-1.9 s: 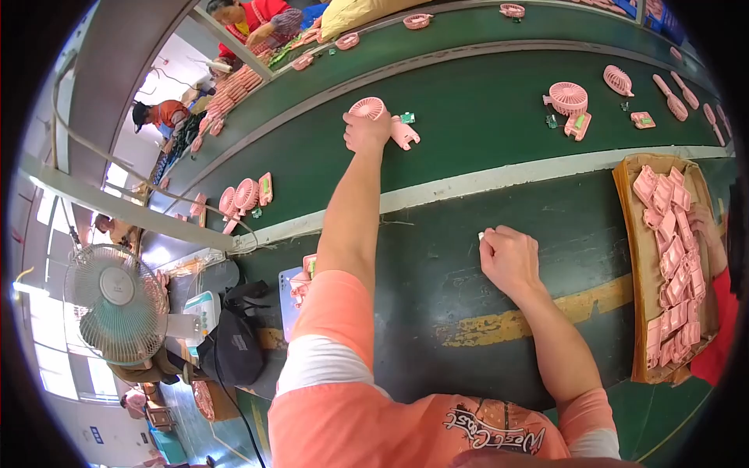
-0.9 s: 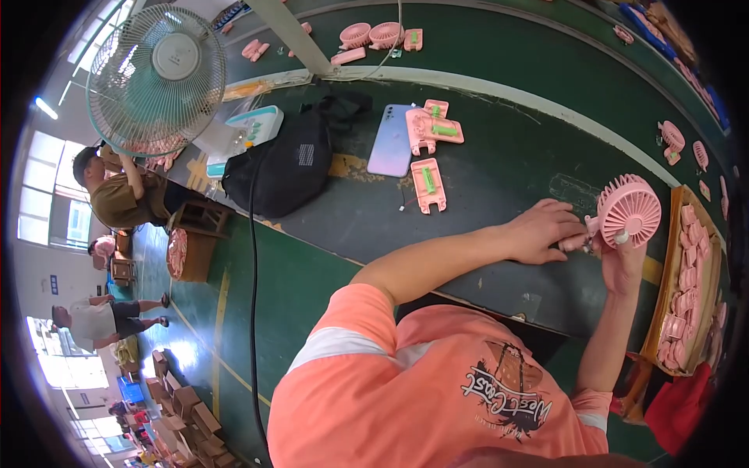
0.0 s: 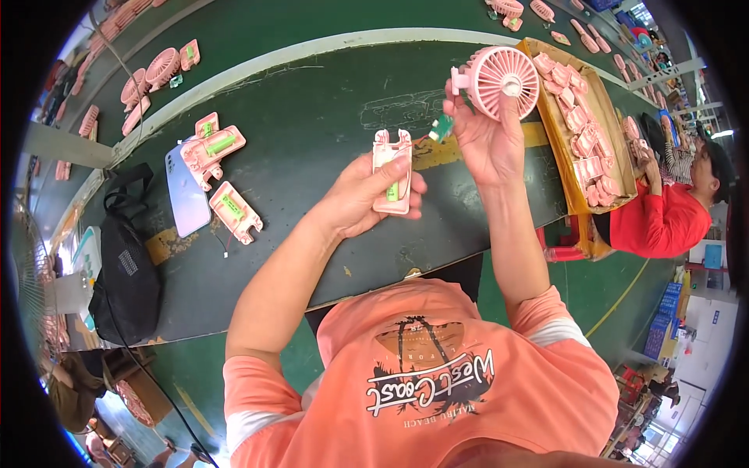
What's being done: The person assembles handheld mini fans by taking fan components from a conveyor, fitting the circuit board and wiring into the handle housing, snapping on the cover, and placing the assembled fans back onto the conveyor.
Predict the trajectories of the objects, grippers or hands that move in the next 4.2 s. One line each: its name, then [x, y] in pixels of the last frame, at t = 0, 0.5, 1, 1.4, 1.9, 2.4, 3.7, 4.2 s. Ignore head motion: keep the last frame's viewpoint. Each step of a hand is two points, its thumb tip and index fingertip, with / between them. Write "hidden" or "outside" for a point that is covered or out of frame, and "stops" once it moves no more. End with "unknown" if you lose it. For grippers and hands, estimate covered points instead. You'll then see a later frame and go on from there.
pink round fan head: [502, 82] [490, 126] [450, 132] [415, 120] [421, 136] [419, 124] [414, 126] [414, 126]
pink handle housing with green battery: [392, 173] [368, 159] [406, 200] [385, 182] [390, 194] [392, 183] [411, 195] [411, 195]
left hand: [402, 150]/[416, 161] [383, 144]/[385, 139] [416, 172]/[430, 178] [397, 151]/[411, 162] [402, 191]/[416, 178] [402, 175]/[418, 166] [411, 182]/[428, 176] [412, 180]/[428, 179]
right hand: [509, 89]/[474, 66] [499, 151]/[477, 94] [444, 131]/[448, 94] [440, 194]/[450, 188] [419, 182]/[427, 194] [422, 175]/[437, 185] [434, 187]/[441, 193] [433, 190]/[438, 190]

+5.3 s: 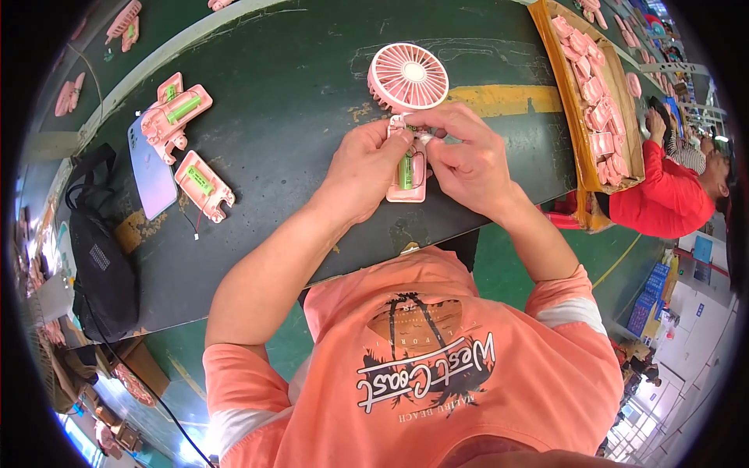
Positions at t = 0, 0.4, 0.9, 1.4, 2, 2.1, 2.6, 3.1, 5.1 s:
pink round fan head: [408, 77] [406, 79] [404, 74] [405, 73] [355, 79] [347, 78] [374, 70] [386, 67] [421, 55]
pink handle housing with green battery: [407, 161] [405, 162] [402, 156] [402, 154] [372, 157] [366, 155] [386, 149] [398, 148] [417, 141]
pink handle cover: hidden hidden hidden hidden hidden hidden [522, 116] [473, 125] [416, 137]
left hand: [405, 131]/[425, 136] [404, 131]/[422, 136] [402, 126]/[421, 134] [400, 125]/[418, 132] [386, 123]/[400, 127] [380, 121]/[395, 125] [386, 116]/[407, 122] [390, 115]/[413, 121] [422, 147]/[421, 98]
right hand: [429, 142]/[429, 151] [429, 142]/[430, 150] [440, 146]/[427, 128] [428, 151]/[429, 152] [554, 101]/[554, 102] [581, 119]/[585, 125] [550, 124]/[551, 119] [482, 150]/[489, 145] [424, 129]/[413, 104]

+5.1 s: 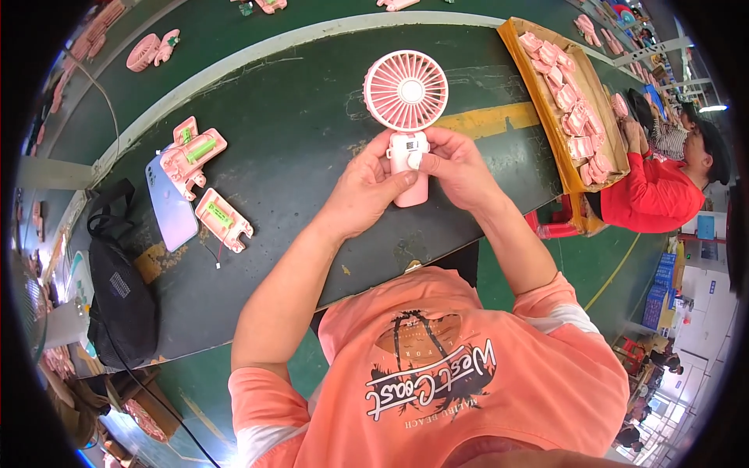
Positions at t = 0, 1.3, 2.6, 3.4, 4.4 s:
pink round fan head: [406, 90] outside outside outside hidden
pink handle housing with green battery: [410, 171] outside stops
pink handle cover: [408, 167] outside stops
pink round fan head: [165, 36] [165, 36] [442, 75] [452, 74] [456, 117]
pink handle housing with green battery: [270, 5] hidden [411, 165] [417, 208] [402, 186]
left hand: [413, 175]/[408, 131] [411, 156]/[431, 142] [399, 138]/[407, 127] [425, 197]/[433, 170] [416, 182]/[416, 163]
right hand: [413, 159]/[402, 138] [285, 7]/outside [454, 69]/[435, 48] [476, 60]/[444, 48] [450, 123]/[464, 69]

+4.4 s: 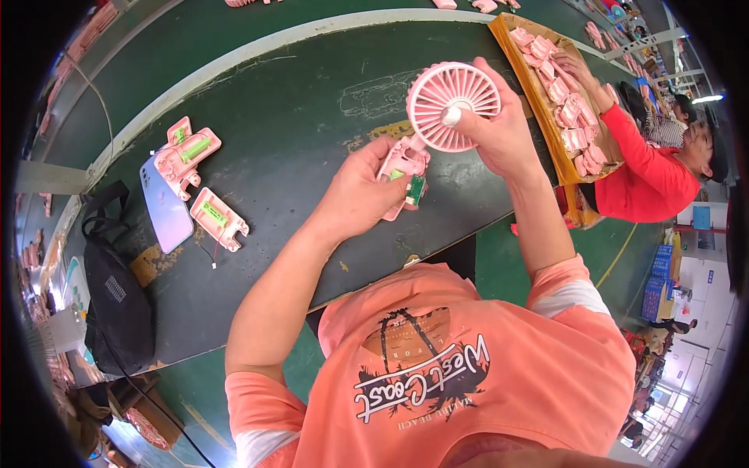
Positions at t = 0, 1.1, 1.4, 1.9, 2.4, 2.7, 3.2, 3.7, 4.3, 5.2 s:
pink round fan head: [453, 106] [417, 123] [410, 114] [413, 118] [413, 120] [412, 121] [401, 117] stops
pink handle housing with green battery: [400, 178] [392, 185] [401, 186] [411, 189] [412, 191] [412, 191] [405, 191] [403, 191] [400, 190] [393, 187]
left hand: [413, 175]/[413, 156] [411, 178]/[418, 162] [412, 175]/[420, 156] [413, 178]/[427, 169] [413, 175]/[427, 177] [416, 175]/[428, 176] [410, 175]/[423, 171] [402, 162]/[417, 170] [403, 162]/[417, 171] [392, 155]/[404, 160]
right hand: [446, 114]/[459, 62] [433, 176]/[442, 185] [435, 168]/[443, 178] [438, 173]/[442, 183] [439, 176]/[436, 181] [436, 181]/[433, 182] [423, 179]/[421, 180] [437, 169]/[441, 174] [430, 188]/[432, 184] [570, 132]/[566, 125]

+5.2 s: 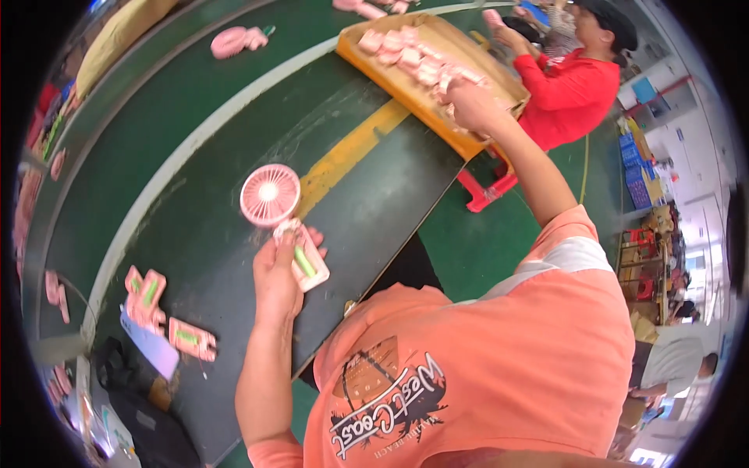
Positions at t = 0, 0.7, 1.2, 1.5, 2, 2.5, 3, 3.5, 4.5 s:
pink round fan head: [270, 195] [266, 190] [279, 179] [280, 180] [280, 189] [274, 186] [278, 180] [283, 179] [282, 161]
pink handle housing with green battery: [303, 255] [300, 252] [306, 247] [308, 247] [306, 254] [305, 250] [308, 245] [308, 243] [308, 238]
pink handle cover: hidden [347, 194] [362, 190] [329, 198] [329, 196] [328, 193] [350, 193] [315, 232] [309, 235]
left hand: [286, 231]/[301, 227] [280, 233]/[296, 223] [281, 231]/[296, 222] [282, 233]/[298, 224] [284, 235]/[298, 229] [280, 234]/[299, 226] [285, 233]/[298, 223] [292, 238]/[301, 219] [295, 233]/[291, 212]
right hand: [447, 101]/[440, 97] [361, 197]/[353, 190] [369, 214]/[371, 208] [315, 231]/[313, 233] [307, 234]/[306, 241] [316, 220]/[314, 219] [354, 222]/[359, 217] [315, 256]/[320, 247] [317, 241]/[316, 234]

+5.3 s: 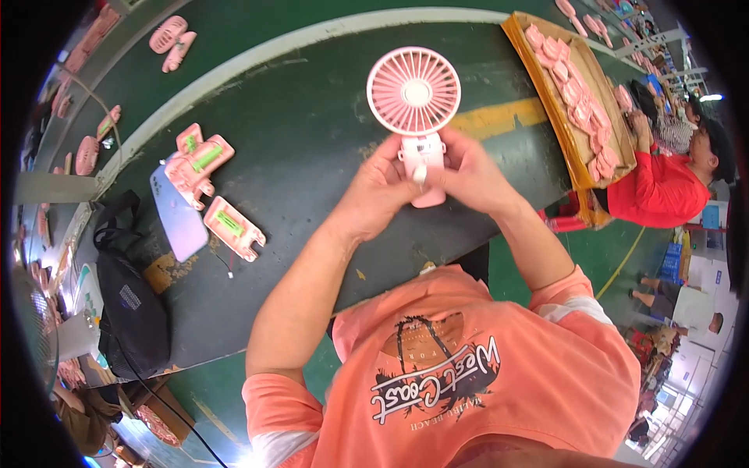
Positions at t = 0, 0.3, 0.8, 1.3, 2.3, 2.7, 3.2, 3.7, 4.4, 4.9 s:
pink round fan head: [413, 91] [368, 10] outside outside outside outside hidden hidden hidden hidden
pink handle housing with green battery: [424, 171] [399, 56] [397, 21] outside outside outside outside outside hidden hidden
pink handle cover: [424, 168] [398, 55] [397, 18] outside outside outside outside outside hidden hidden
pink round fan head: [167, 34] [167, 34] [167, 34] [167, 34] [354, 94] [378, 108] [405, 108] [412, 146] [420, 173] [411, 177]
pink handle housing with green battery: [179, 51] [179, 51] [179, 51] [194, 30] [408, 162] [420, 187] [402, 173] [430, 207] stops
left hand: [429, 183]/[426, 128] [421, 168]/[398, 116] [433, 170]/[432, 135] [437, 165]/[451, 138] [385, 115]/[415, 121] [427, 152]/[436, 146] [376, 124]/[389, 125] [402, 178]/[415, 125] [425, 191]/[432, 150] [419, 196]/[436, 151]
right hand: [420, 167]/[408, 136] [384, 55]/[379, 48] outside [214, 41]/[208, 42] [440, 183]/[438, 156] [373, 105]/[385, 67] [419, 81]/[391, 90] [415, 110]/[390, 129] [404, 140]/[397, 162] [400, 147]/[384, 160]

